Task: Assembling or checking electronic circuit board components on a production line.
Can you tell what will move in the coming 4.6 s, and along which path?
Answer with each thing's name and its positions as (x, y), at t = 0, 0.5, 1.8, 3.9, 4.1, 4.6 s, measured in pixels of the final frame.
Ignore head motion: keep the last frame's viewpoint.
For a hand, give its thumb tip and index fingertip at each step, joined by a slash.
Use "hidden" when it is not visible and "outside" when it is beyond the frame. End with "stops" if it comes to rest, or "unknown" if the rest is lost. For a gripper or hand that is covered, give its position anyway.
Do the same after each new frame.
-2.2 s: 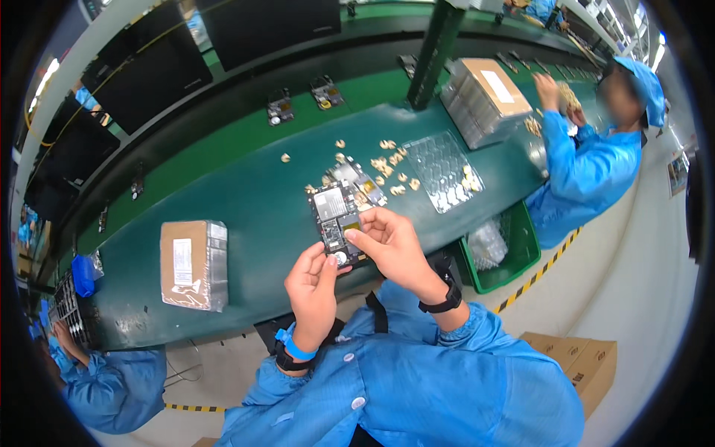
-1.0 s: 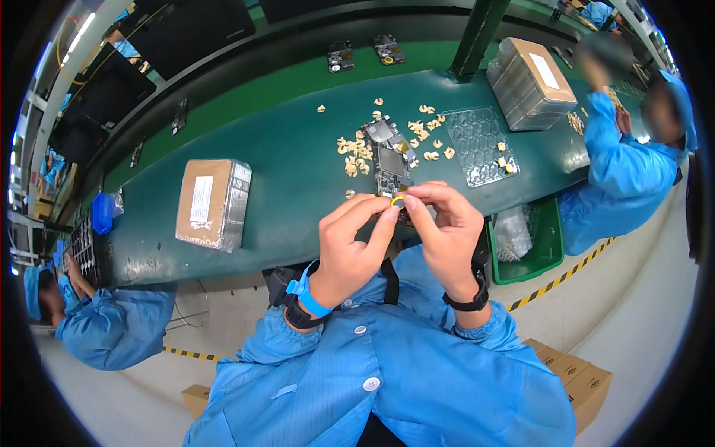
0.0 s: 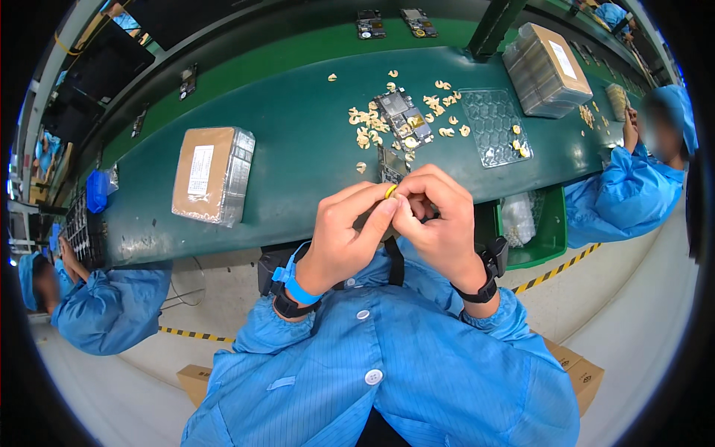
black circuit board: (392, 168) (385, 180) (383, 151) (396, 127) (394, 130) (401, 131)
yellow-rimmed coin battery: (392, 192) (364, 184) (364, 200) (354, 192) stops
left hand: (386, 198)/(395, 191) (357, 184)/(375, 187) (350, 190)/(349, 157) (352, 190)/(350, 156) (355, 191)/(351, 154) (359, 194)/(355, 158)
right hand: (396, 201)/(402, 196) (434, 163)/(436, 169) (379, 195)/(380, 193) (382, 199)/(371, 183) (388, 198)/(368, 183) (387, 205)/(373, 189)

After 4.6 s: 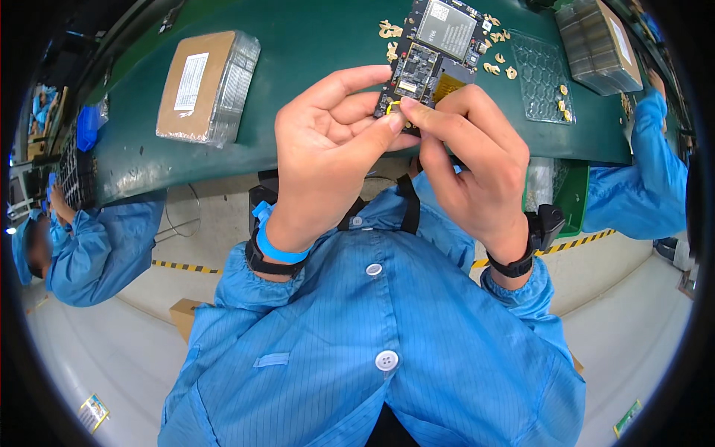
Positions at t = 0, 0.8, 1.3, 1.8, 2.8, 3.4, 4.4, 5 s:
black circuit board: (435, 61) (433, 66) (429, 69) (423, 65) outside stops
black circuit board: (170, 19) (170, 19) (170, 19) (170, 19) (170, 19) outside (518, 91) (526, 90)
yellow-rimmed coin battery: (395, 112) (403, 121) (401, 124) (394, 118) hidden outside stops
yellow-rimmed coin battery: hidden hidden hidden hidden hidden hidden (547, 110) (439, 119)
left hand: (392, 114)/(390, 69) (393, 117)/(391, 79) (390, 120)/(389, 81) (387, 114)/(383, 76) (338, 91)/(335, 71) (323, 61)/(324, 46) (435, 120)/(436, 120) (427, 121)/(442, 128)
right hand: (426, 135)/(414, 109) (432, 132)/(422, 118) (426, 136)/(418, 123) (429, 133)/(424, 111) outside (348, 44)/(371, 4) (560, 108)/(560, 97) (449, 131)/(456, 115)

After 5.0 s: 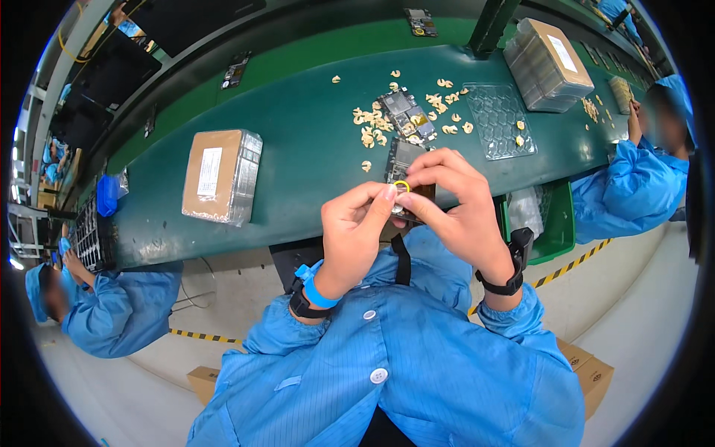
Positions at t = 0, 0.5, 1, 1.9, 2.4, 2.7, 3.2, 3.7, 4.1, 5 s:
black circuit board: (407, 173) (405, 181) (389, 179) (334, 146) (351, 147) (369, 158) (371, 158) (386, 151) stops
yellow-rimmed coin battery: (400, 188) (394, 202) (384, 200) (328, 164) (346, 171) (355, 182) (362, 185) (367, 191) (357, 194) (357, 192)
left hand: (390, 191)/(405, 193) (397, 211)/(401, 209) (383, 204)/(388, 205) (317, 166)/(327, 163) (335, 176)/(348, 169) (344, 183)/(356, 181) (354, 191)/(362, 187) (345, 186)/(350, 158) (341, 184)/(355, 162) (351, 195)/(354, 159)
right hand: (406, 195)/(411, 182) (408, 200)/(412, 194) (400, 207)/(401, 199) (375, 125)/(384, 131) (358, 176)/(358, 165) (372, 187)/(369, 178) (374, 186)/(376, 175) (381, 183)/(388, 180) (369, 189)/(379, 188) (368, 190)/(379, 188)

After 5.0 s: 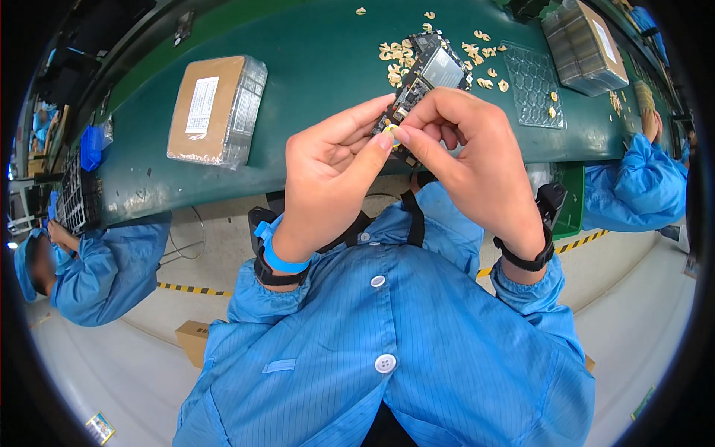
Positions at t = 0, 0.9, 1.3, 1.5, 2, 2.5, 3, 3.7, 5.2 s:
black circuit board: (427, 89) (427, 84) (424, 86) (422, 89) (419, 80) (421, 71) (447, 78) (396, 96) outside
yellow-rimmed coin battery: (392, 135) (388, 133) (386, 132) (386, 128) (378, 110) (368, 96) (417, 107) hidden hidden
left hand: (385, 137)/(391, 95) (386, 132)/(387, 90) (383, 130)/(384, 92) (380, 129)/(382, 91) (371, 110)/(371, 75) (361, 94)/(361, 64) (406, 119)/(405, 80) (403, 162)/(398, 134) (318, 120)/(319, 107)
right hand: (408, 134)/(421, 133) (407, 136)/(416, 129) (407, 135)/(416, 128) (427, 116)/(440, 116) (415, 105)/(429, 119) (400, 92)/(409, 97) (426, 115)/(441, 82) (429, 181)/(431, 150) outside

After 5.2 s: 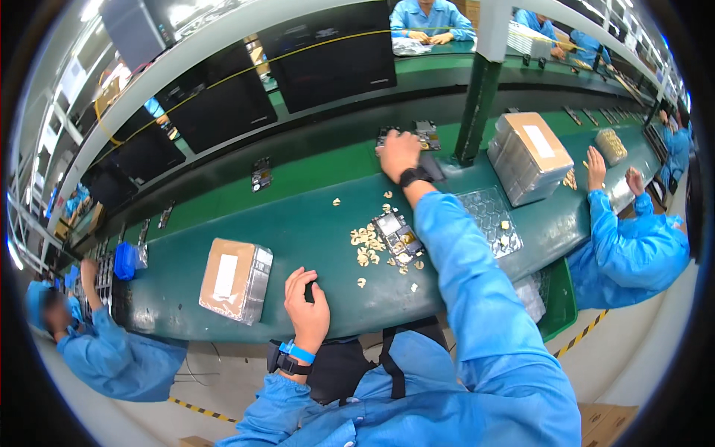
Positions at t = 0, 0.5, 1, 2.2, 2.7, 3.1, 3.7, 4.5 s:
black circuit board: (388, 137) (336, 234) (388, 264) (399, 320) (381, 298) (378, 296) (347, 288) (353, 302)
yellow-rimmed coin battery: (505, 240) (505, 240) (507, 239) (389, 359) (383, 341) (388, 337) (341, 315) (343, 326)
left hand: (314, 287)/(315, 277) (326, 291)/(323, 275) (390, 298)/(384, 275) (376, 348)/(381, 351) (373, 332)/(377, 330) (376, 334)/(378, 326) (333, 313)/(339, 310) (337, 326)/(342, 321)
right hand: (383, 149)/(395, 139) (351, 257)/(357, 231) (502, 245)/(508, 238) (399, 367)/(398, 359) (391, 349)/(394, 342) (388, 346)/(397, 342) (392, 279)/(395, 275) (412, 230)/(407, 221)

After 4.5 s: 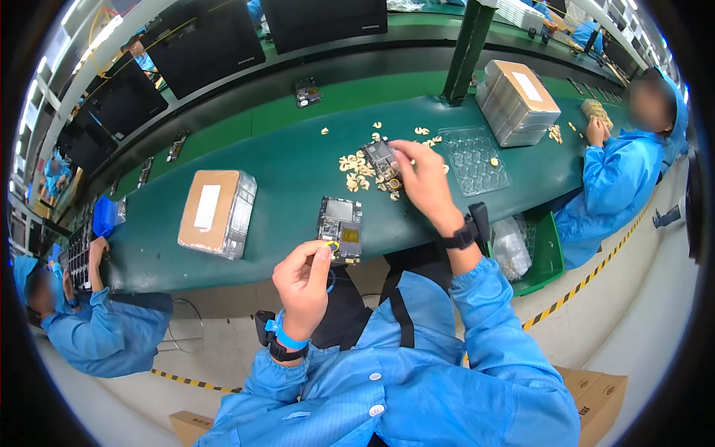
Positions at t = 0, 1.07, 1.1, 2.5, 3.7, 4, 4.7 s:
black circuit board: (340, 229) (372, 215) (373, 216) (390, 211) (389, 210) stops
yellow-rimmed coin battery: (332, 246) (374, 247) (376, 248) (362, 251) (361, 253) (362, 252) (360, 243)
left hand: (324, 250)/(330, 245) (368, 254)/(368, 245) (368, 253)/(368, 245) (357, 252)/(362, 228) (363, 258)/(362, 229) (363, 256)/(361, 228) (365, 249)/(361, 221)
right hand: (400, 154)/(395, 146) (385, 254)/(385, 244) (386, 254)/(387, 243) (378, 249)/(381, 249) (382, 249)/(383, 245) (386, 251)/(385, 245) (400, 236)/(404, 234)

